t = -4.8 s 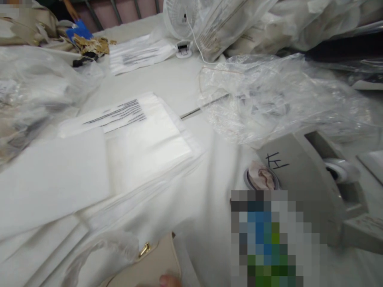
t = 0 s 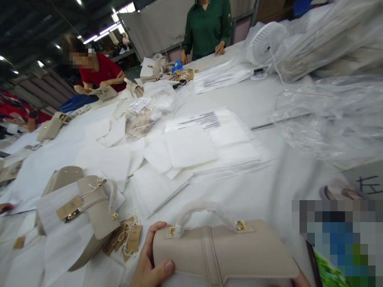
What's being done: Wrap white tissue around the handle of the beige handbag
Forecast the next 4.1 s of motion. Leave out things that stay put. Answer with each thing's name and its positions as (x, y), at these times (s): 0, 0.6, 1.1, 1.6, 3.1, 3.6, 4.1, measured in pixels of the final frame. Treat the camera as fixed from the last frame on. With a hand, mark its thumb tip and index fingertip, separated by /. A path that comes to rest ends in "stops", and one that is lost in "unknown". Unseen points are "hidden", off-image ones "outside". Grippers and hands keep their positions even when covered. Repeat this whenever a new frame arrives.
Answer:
beige handbag with tissue-wrapped handle: (221, 255) (215, 224) (218, 223) (216, 225) (228, 241) (198, 248) (200, 250)
left hand: (166, 261)/(160, 224) (169, 247)/(161, 214) (167, 256)/(161, 214) (167, 257)/(178, 209) (198, 282)/(198, 232) unknown

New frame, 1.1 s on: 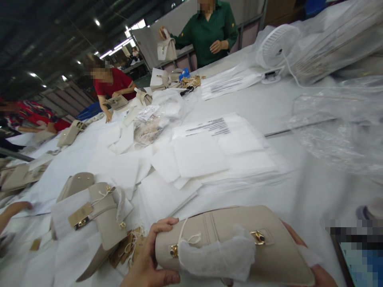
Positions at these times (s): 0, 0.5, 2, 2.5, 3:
beige handbag with tissue-wrapped handle: (230, 246) (229, 248) (243, 269) (208, 273) (211, 276)
left hand: (173, 281)/(167, 229) (174, 284)/(186, 225) outside/(208, 253) unknown

